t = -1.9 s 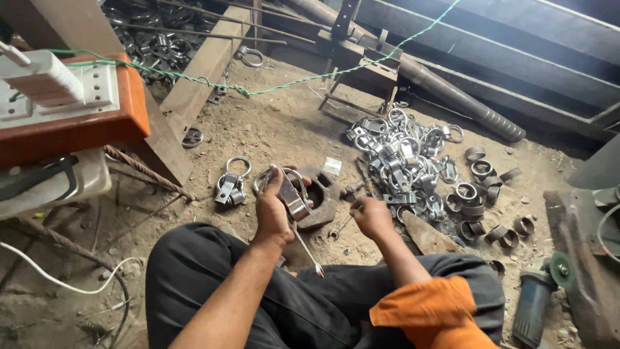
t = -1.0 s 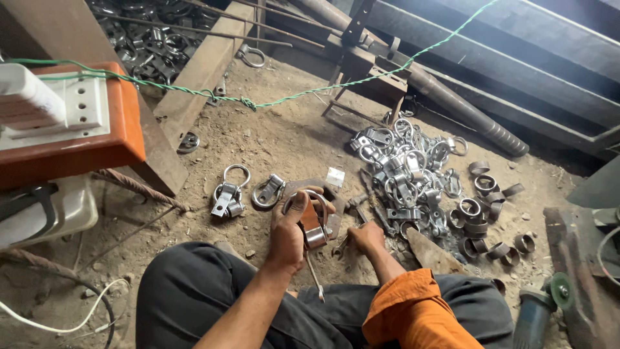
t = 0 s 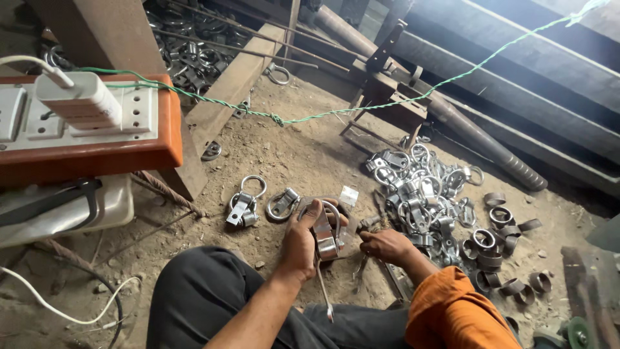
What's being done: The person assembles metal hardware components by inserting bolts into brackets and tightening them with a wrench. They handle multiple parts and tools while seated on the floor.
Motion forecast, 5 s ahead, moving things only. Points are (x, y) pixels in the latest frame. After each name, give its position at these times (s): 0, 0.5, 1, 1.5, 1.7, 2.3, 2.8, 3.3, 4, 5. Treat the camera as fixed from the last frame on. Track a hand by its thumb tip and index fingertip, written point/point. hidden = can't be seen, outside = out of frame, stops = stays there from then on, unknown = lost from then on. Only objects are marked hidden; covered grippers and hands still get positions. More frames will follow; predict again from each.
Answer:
steel ring and bracket assembly: (324, 233) (322, 230) (321, 242) (330, 257) (331, 260) (327, 256) (325, 250) (330, 244) (329, 252) (337, 252)
shiny silver wrench: (324, 293) (325, 293) (328, 300) (324, 319) (326, 323) (326, 328) (326, 319) (322, 314) stops
dark steel wrench: (362, 264) (395, 238) (347, 269) (353, 269) (355, 273) (347, 275) (343, 268) (343, 262) (351, 279) (342, 272)
left hand: (314, 196)/(335, 202) (310, 198)/(329, 201) (303, 210)/(323, 213) (318, 219)/(343, 227) (322, 220)/(347, 228) (318, 218)/(339, 231) (318, 216)/(331, 219) (343, 232)/(348, 232) (323, 217)/(342, 222) (355, 249)/(356, 241)
right hand: (367, 250)/(371, 248) (401, 253)/(400, 251) (355, 282)/(353, 269) (359, 282)/(354, 268) (357, 285)/(353, 270) (352, 280)/(344, 271) (351, 282)/(348, 296) (352, 279)/(346, 303) (366, 291)/(366, 306) (347, 286)/(339, 310)

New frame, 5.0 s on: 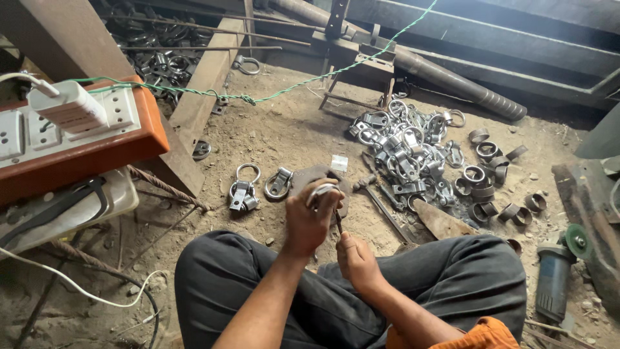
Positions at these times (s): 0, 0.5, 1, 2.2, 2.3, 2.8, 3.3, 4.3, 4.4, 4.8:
steel ring and bracket assembly: (323, 197) (314, 200) (315, 202) (310, 201) (310, 201) (295, 195) (330, 207) (334, 217) (329, 215) (294, 207)
shiny silver wrench: (322, 253) (323, 252) (325, 257) (325, 264) (322, 263) (329, 247) (361, 214) (358, 226) (355, 227) (336, 247)
dark steel wrench: (338, 222) (346, 223) (336, 221) (339, 237) (339, 236) (342, 231) (375, 212) (359, 217) (356, 218) (335, 238)
left hand: (336, 190)/(338, 185) (304, 174)/(317, 174) (307, 174)/(318, 180) (293, 176)/(311, 174) (286, 176)/(310, 174) (265, 178)/(294, 169) (344, 205)/(345, 189) (338, 197)/(348, 212) (326, 192)/(338, 208) (265, 171)/(288, 176)
right hand: (345, 233)/(343, 255) (354, 231)/(359, 250) (344, 230)/(345, 251) (327, 257)/(321, 245) (330, 258)/(321, 244) (326, 258)/(328, 244) (347, 233)/(358, 198) (343, 232)/(343, 211) (342, 233)/(340, 216) (333, 249)/(330, 232)

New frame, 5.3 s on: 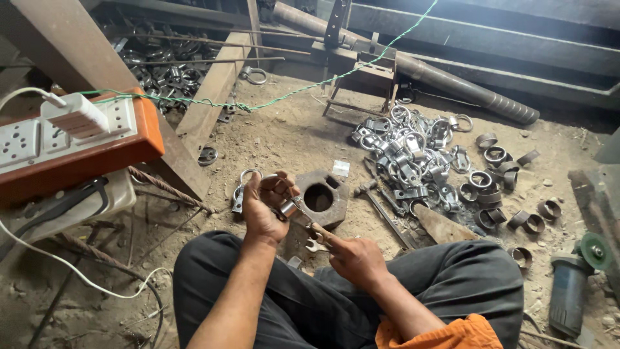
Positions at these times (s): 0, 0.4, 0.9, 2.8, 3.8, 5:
steel ring and bracket assembly: (288, 206) (287, 201) (290, 200) (324, 207) (337, 209) (344, 214)
shiny silver wrench: (325, 248) (347, 233) (328, 243) (353, 245) stops
dark steel wrench: (322, 236) (349, 216) (333, 235) (445, 226) hidden (396, 195)
left hand: (253, 172)/(282, 175) (254, 170)/(284, 171) (247, 172)/(275, 170) (316, 200)/(313, 203) (308, 197)/(306, 194) (325, 200)/(330, 200)
right hand: (332, 257)/(321, 233) (339, 234)/(339, 235) (341, 244)/(344, 242) (452, 221)/(444, 214) (388, 227)/(376, 235) (380, 209)/(379, 203)

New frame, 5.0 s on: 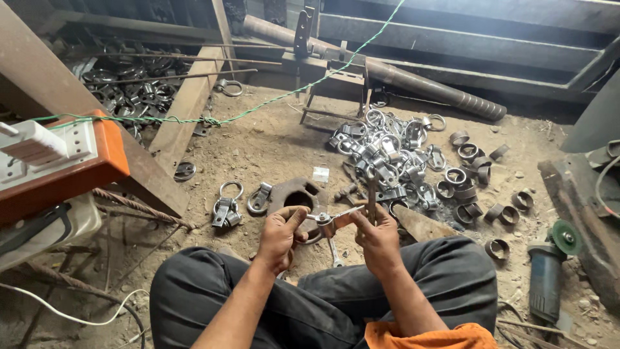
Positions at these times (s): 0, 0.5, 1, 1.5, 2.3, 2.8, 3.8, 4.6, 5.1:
steel ring and bracket assembly: (323, 222) (315, 222) (328, 235) (323, 225) (319, 242) (293, 218) stops
dark steel wrench: (372, 199) (346, 212) (354, 203) (369, 199) (362, 204) (317, 237) (349, 210) (348, 203) (338, 212)
left hand: (303, 209)/(308, 209) (299, 209)/(298, 216) (299, 214)/(311, 225) (301, 207)/(308, 214) (305, 211)/(331, 234) (268, 201)/(300, 203) (267, 197)/(306, 200) (270, 199)/(311, 203) (299, 228)/(294, 227)
right hand: (357, 214)/(357, 208) (327, 227)/(336, 226) (355, 218)/(350, 220) (354, 210)/(358, 217) (347, 221)/(356, 218) (314, 243)/(323, 242) (357, 228)/(353, 229) (351, 221)/(346, 225) (339, 227)/(330, 231)

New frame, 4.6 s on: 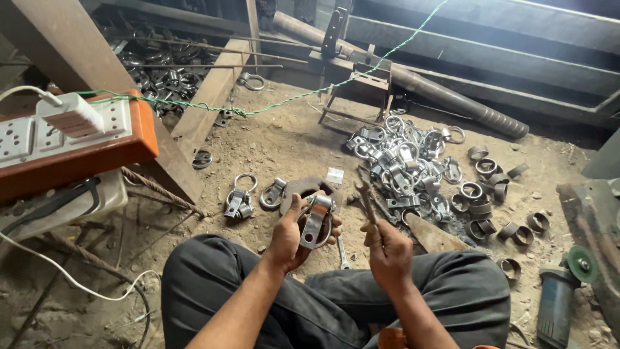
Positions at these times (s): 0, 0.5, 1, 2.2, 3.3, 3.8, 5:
steel ring and bracket assembly: (316, 221) (308, 219) (314, 216) (318, 216) (315, 209) (338, 206) (347, 212)
dark steel wrench: (368, 207) (355, 215) (341, 219) (343, 209) (363, 214) (361, 221) (413, 217)
left hand: (292, 194)/(331, 203) (314, 226)/(309, 225) (312, 221)/(305, 219) (307, 221)/(305, 217) (316, 217)/(310, 216) (329, 216)/(335, 216) (319, 208)/(322, 197)
right hand: (370, 225)/(364, 228) (355, 229)/(346, 233) (348, 225)/(343, 227) (347, 219)/(342, 220) (348, 223)/(343, 218) (345, 222)/(351, 209) (383, 206)/(377, 210)

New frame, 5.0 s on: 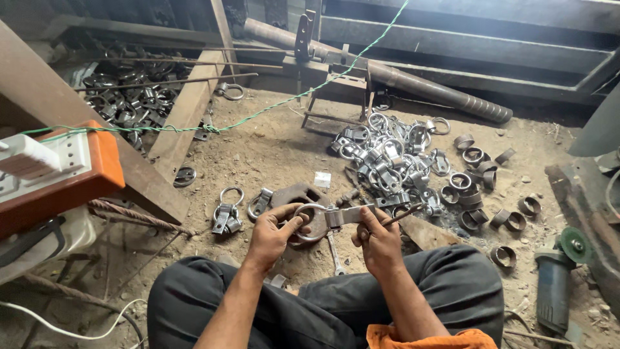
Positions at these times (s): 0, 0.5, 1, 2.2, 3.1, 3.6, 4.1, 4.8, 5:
steel ring and bracket assembly: (329, 219) (326, 212) (337, 206) (333, 209) (323, 217) (323, 215) (327, 205) (325, 215) (324, 223)
dark steel wrench: (397, 217) (397, 212) (398, 209) (389, 211) (342, 211) (333, 222) (328, 211) (334, 221) (338, 226)
left hand: (300, 218)/(303, 205) (305, 209)/(295, 186) (448, 239)/(443, 187) (296, 198)/(314, 207) (302, 162)/(319, 169) (302, 164)/(315, 173) (324, 172)/(325, 194) (303, 165)/(306, 182) (303, 168)/(313, 179)
right hand: (366, 208)/(360, 213) (362, 205)/(358, 210) (366, 200)/(360, 202) (362, 202)/(354, 212) (354, 213)/(336, 200) (340, 223)/(324, 221) (339, 219)/(320, 216) (346, 224)/(331, 210) (345, 227)/(331, 214)

